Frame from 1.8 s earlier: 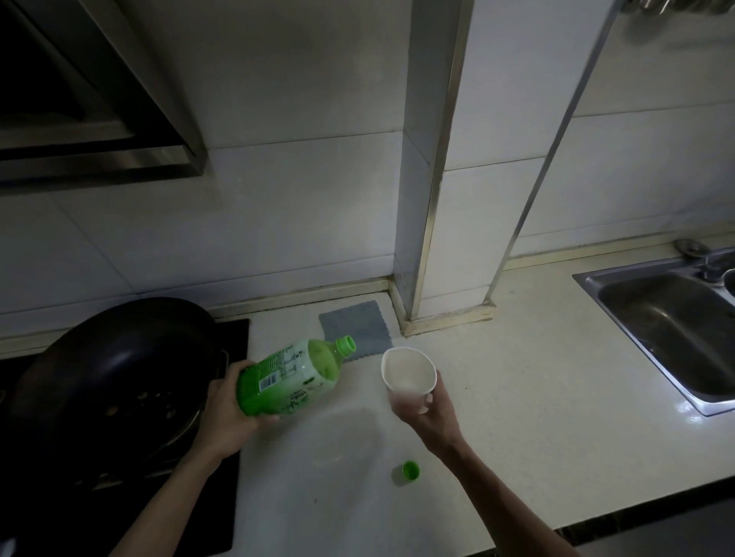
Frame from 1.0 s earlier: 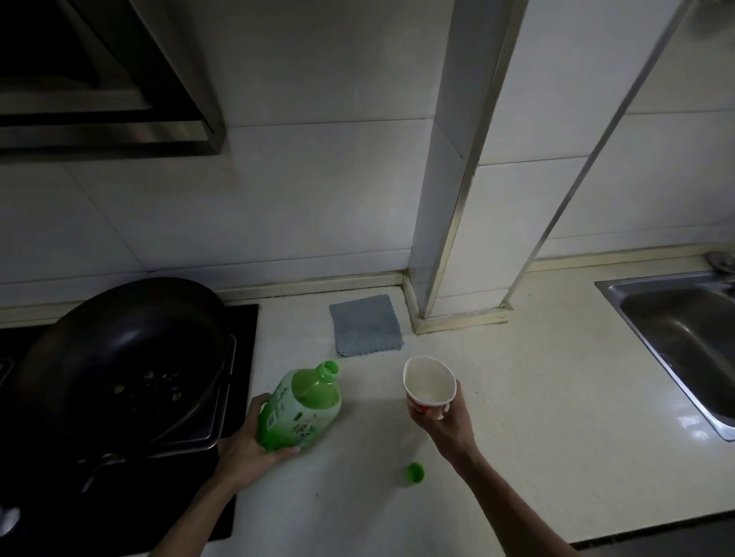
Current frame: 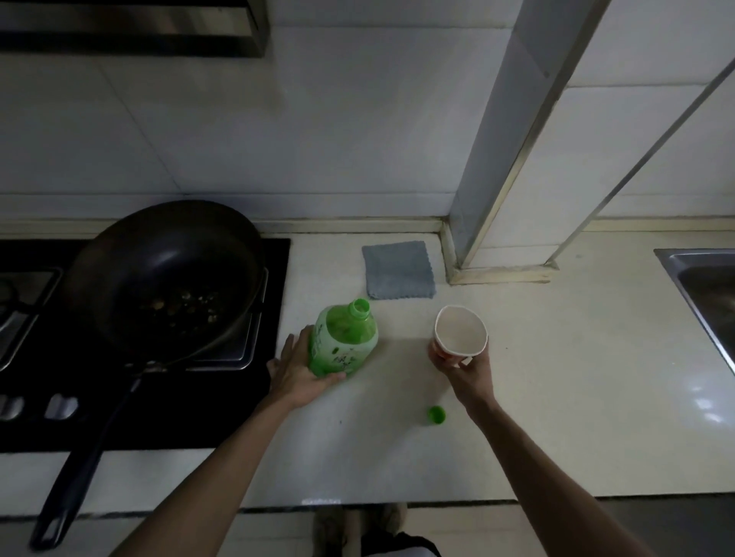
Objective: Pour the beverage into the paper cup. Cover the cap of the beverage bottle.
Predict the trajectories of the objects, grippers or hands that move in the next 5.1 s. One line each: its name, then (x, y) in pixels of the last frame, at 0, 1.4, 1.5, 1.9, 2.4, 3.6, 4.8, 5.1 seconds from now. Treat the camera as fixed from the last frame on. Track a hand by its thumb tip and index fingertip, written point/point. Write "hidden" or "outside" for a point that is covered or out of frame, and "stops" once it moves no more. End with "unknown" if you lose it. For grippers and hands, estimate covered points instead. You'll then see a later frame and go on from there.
green tea bottle: (342, 341) (351, 361) stops
green bottle cap: (436, 415) (365, 316) (351, 320) (349, 327) (348, 331) hidden hidden (350, 327)
left hand: (346, 372)/(312, 328) (372, 378)/(353, 307) (372, 375)/(359, 316) (369, 371)/(355, 324) (370, 371)/(355, 324) (372, 368)/(352, 316) (371, 370)/(355, 329) (368, 372)/(353, 323)
right hand: (434, 356)/(459, 329) (357, 324)/(369, 315) (345, 330)/(356, 321) (343, 338)/(344, 318) (355, 336)/(335, 328) (343, 340)/(320, 309) (328, 308)/(361, 335) (334, 348)/(350, 312)

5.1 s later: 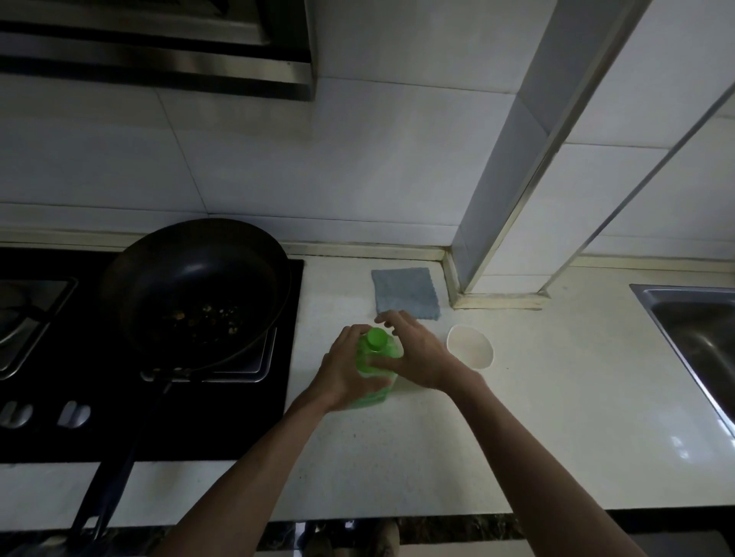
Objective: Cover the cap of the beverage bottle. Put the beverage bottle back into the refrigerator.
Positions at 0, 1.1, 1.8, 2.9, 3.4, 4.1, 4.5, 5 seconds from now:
green tea bottle: (373, 368) (362, 292) (280, 163) hidden hidden hidden hidden hidden
green bottle cap: (377, 338) (382, 231) (294, 0) hidden hidden hidden hidden hidden
left hand: (393, 380)/(377, 335) (316, 292)/(338, 307) (227, 186)/(268, 213) unknown
right hand: (363, 355)/(375, 324) (360, 297)/(374, 243) (285, 140)/(307, 41) unknown

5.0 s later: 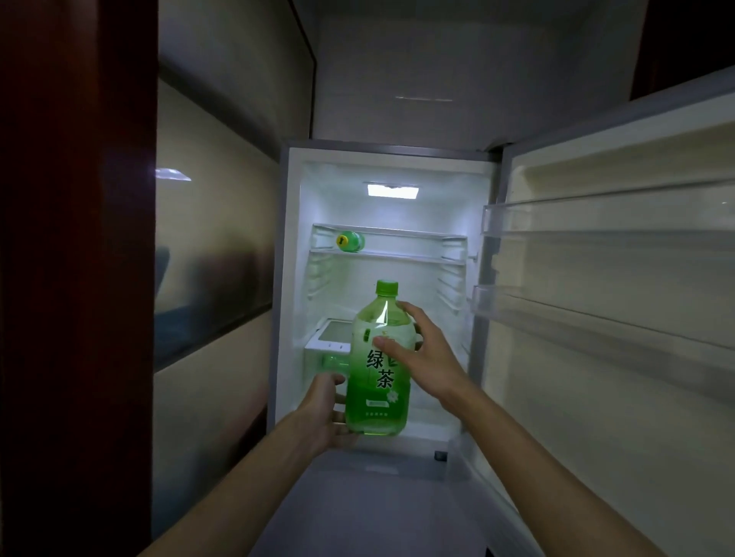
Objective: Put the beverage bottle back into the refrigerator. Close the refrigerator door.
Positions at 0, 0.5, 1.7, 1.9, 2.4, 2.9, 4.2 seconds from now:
green tea bottle: (380, 366) (356, 323) (358, 303) stops
green bottle cap: (387, 288) (360, 271) stops
left hand: (345, 382)/(359, 402) (332, 337)/(342, 350) (338, 308)/(347, 312) (341, 309)/(350, 311) (342, 308)/(351, 314) (353, 311)/(350, 317) (344, 363)/(333, 364)
right hand: (376, 337)/(390, 304) (353, 303)/(366, 283) (356, 291)/(366, 277) (359, 292)/(368, 278) (356, 291)/(369, 278) (370, 307)/(384, 298) (393, 368)/(405, 357)

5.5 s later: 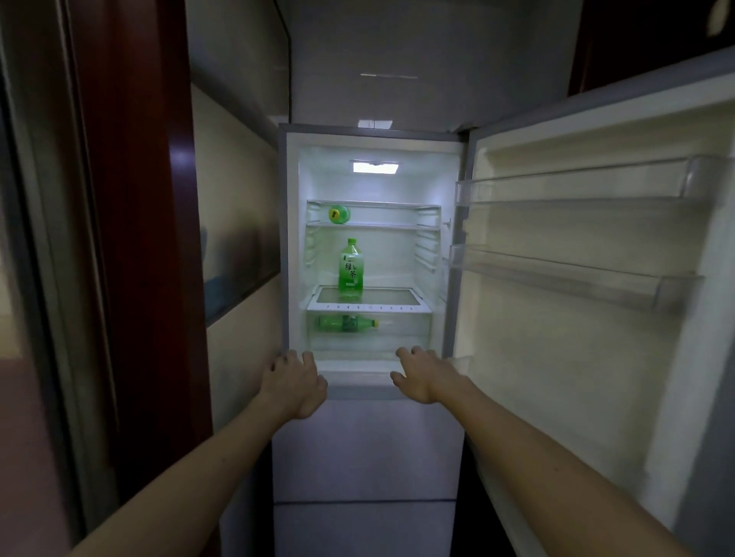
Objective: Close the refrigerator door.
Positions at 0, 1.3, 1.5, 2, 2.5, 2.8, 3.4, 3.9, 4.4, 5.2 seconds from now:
white refrigerator door: (597, 304) (597, 304) (597, 304) (597, 304) (574, 300) (580, 298) (575, 306) (510, 307) (427, 285) (382, 277)
left hand: (321, 375)/(305, 367) (612, 405)/(581, 386) (678, 412)/(642, 390) outside outside outside outside (617, 357)/(536, 269) (412, 297)/(354, 259) (293, 260)/(275, 233)
right hand: (392, 371)/(401, 353) (719, 415)/(721, 393) outside outside outside outside outside (601, 205)/(619, 135) (387, 202)/(427, 129) (270, 216)/(284, 157)

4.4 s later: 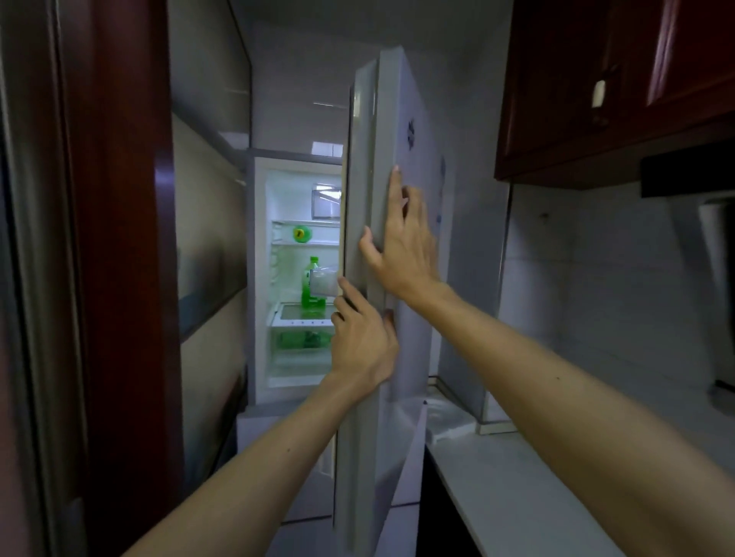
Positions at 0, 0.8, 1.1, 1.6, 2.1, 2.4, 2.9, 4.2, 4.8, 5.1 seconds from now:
white refrigerator door: (393, 299) (349, 291) (346, 279) (347, 272) (348, 271) (347, 268) (345, 269) (342, 279) stops
left hand: (387, 308)/(336, 277) (273, 277)/(253, 253) (247, 271)/(243, 258) (239, 264)/(240, 254) (240, 262)/(237, 257) (241, 262)/(239, 255) (242, 262)/(236, 253) (261, 346)/(243, 342) (251, 381)/(234, 381) (292, 440)/(268, 439)
right hand: (365, 229)/(397, 172) (251, 237)/(267, 185) (235, 236)/(248, 192) (228, 235)/(238, 200) (232, 239)/(239, 209) (233, 240)/(240, 211) (234, 242)/(240, 212) (316, 335)/(323, 319) (330, 360)/(341, 338) (394, 427)/(396, 393)

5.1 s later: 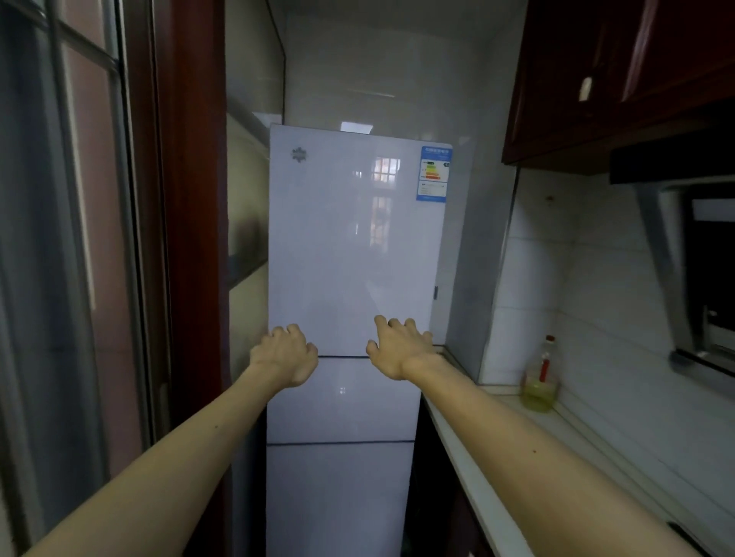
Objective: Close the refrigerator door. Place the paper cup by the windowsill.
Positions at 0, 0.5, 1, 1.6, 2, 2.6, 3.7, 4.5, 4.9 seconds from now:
left hand: (306, 342)/(292, 343) (409, 400)/(386, 396) (583, 473)/(542, 451) outside unknown
right hand: (373, 338)/(380, 321) (496, 413)/(494, 388) (709, 501)/(698, 457) outside unknown

